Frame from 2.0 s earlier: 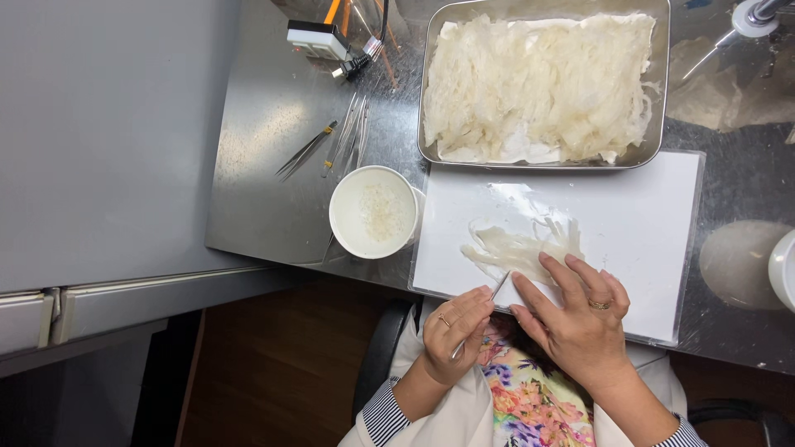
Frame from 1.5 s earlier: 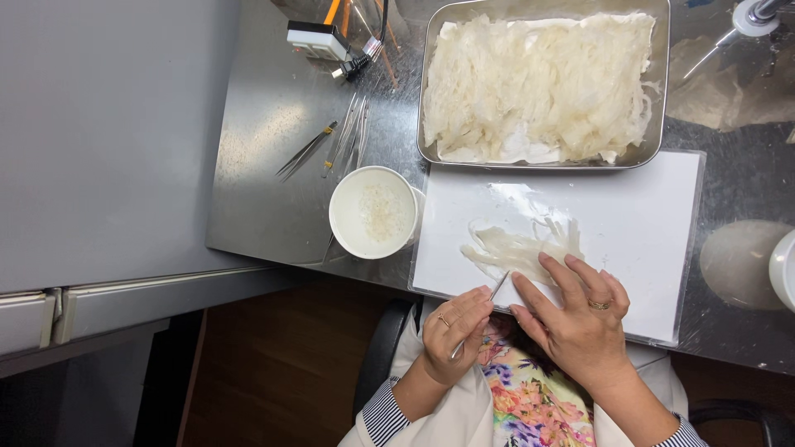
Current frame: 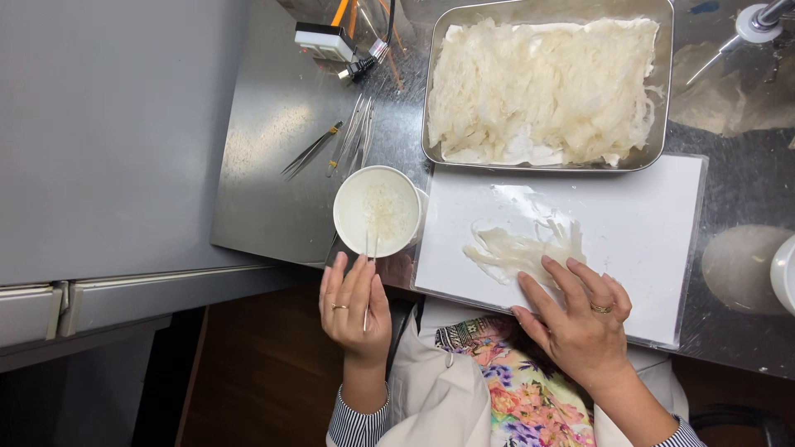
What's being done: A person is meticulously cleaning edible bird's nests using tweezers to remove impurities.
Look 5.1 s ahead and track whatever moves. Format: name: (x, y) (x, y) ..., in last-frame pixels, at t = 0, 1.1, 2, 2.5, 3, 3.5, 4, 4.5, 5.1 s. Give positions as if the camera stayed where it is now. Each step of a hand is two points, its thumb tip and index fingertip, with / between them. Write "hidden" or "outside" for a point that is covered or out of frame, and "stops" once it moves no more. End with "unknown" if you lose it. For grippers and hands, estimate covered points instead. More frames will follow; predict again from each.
silver metal tweezers: (369, 283) (477, 307) stops
left hand: (374, 278)/(372, 266) (482, 311)/(488, 299) stops

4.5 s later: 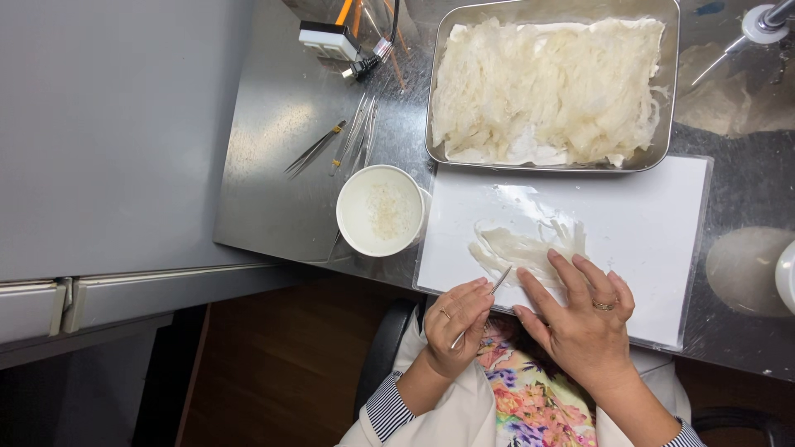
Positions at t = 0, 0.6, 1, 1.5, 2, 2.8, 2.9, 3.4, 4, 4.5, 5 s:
silver metal tweezers: (481, 307) (479, 306) (379, 301) (445, 301) (471, 292) (481, 289) (485, 289) stops
left hand: (485, 310)/(491, 298) (482, 308)/(489, 298) (389, 293)/(388, 278) (452, 303)/(455, 289) (473, 295)/(480, 282) (484, 291)/(491, 279) (488, 289)/(496, 279) stops
right hand: (516, 301)/(523, 271) (516, 302)/(522, 272) (531, 307)/(555, 276) (519, 302)/(538, 266) (505, 306)/(528, 258) (498, 299)/(526, 248) stops

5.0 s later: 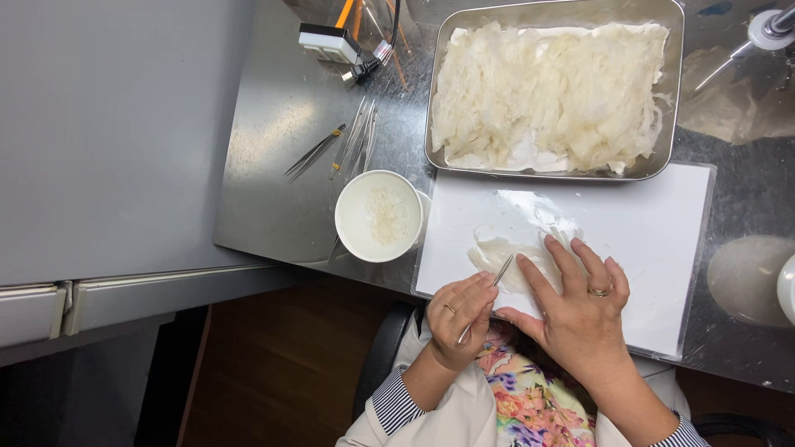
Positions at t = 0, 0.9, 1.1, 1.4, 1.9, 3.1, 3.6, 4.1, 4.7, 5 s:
silver metal tweezers: (486, 298) (428, 300) (369, 295) (456, 313) (458, 310) (469, 312) (455, 307) (442, 297) (435, 298) (384, 292)
left hand: (489, 301)/(496, 289) (436, 304)/(434, 293) (373, 295)/(370, 282) (460, 317)/(465, 304) (460, 314)/(467, 302) (469, 317)/(481, 305) (459, 310)/(465, 298) (437, 298)/(450, 290) (432, 296)/(445, 288) (390, 302)/(399, 288)
right hand: (495, 309)/(523, 259) (495, 311)/(523, 261) (494, 311)/(518, 267) (492, 311)/(515, 265) (493, 310)/(520, 262) (487, 310)/(503, 272) (485, 316)/(503, 273) (480, 278)/(487, 257) (482, 269)/(483, 269) (488, 271)/(492, 256)

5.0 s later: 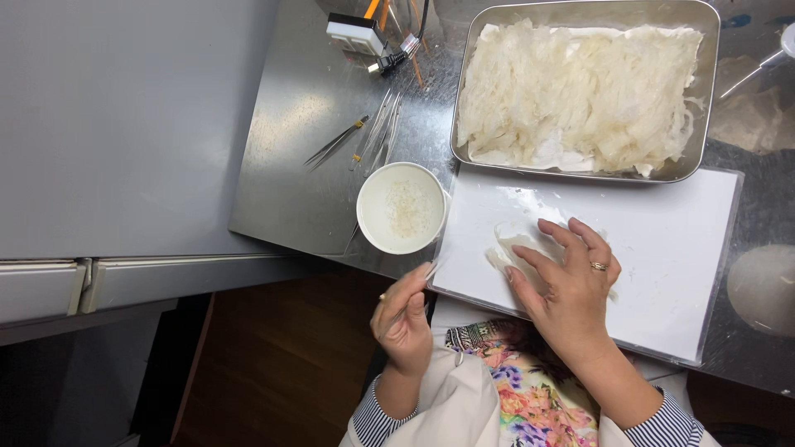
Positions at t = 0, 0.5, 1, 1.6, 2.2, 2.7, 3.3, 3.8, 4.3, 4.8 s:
silver metal tweezers: (410, 283) (424, 310) (471, 315) (496, 293) (506, 291) (506, 291) (512, 287) stops
left hand: (416, 293)/(425, 280) (434, 310)/(435, 294) (476, 322)/(482, 307) (500, 294)/(508, 284) (511, 296)/(518, 283) (509, 294)/(518, 282) (514, 289)/(523, 280) stops
right hand: (512, 268)/(517, 253) (595, 294)/(616, 270) (562, 295)/(571, 279) (522, 297)/(544, 262) (522, 294)/(545, 260) (518, 294)/(546, 261) (513, 300)/(548, 251) stops

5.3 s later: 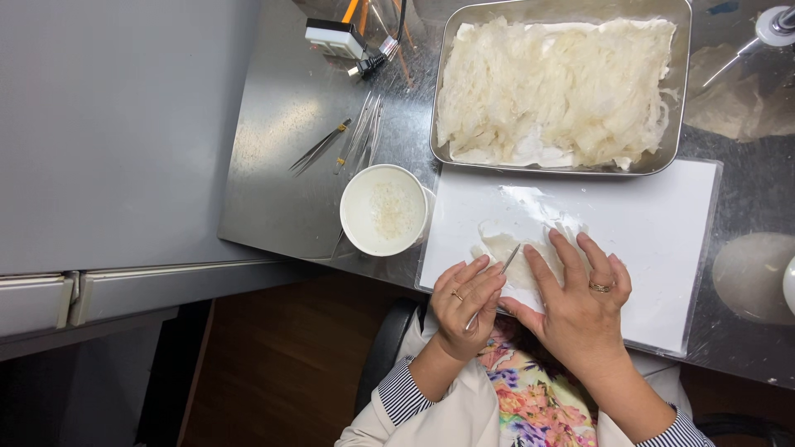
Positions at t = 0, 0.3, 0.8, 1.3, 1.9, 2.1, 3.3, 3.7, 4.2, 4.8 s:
silver metal tweezers: (493, 287) (493, 286) (485, 290) (375, 286) (503, 291) stops
left hand: (495, 288)/(504, 279) (495, 287)/(505, 278) (487, 289)/(496, 280) (383, 284)/(381, 272) (508, 292)/(516, 282) stops
right hand: (496, 298)/(529, 250) (497, 298)/(530, 250) (496, 299)/(532, 251) (546, 283)/(571, 252) (529, 280)/(551, 248) stops

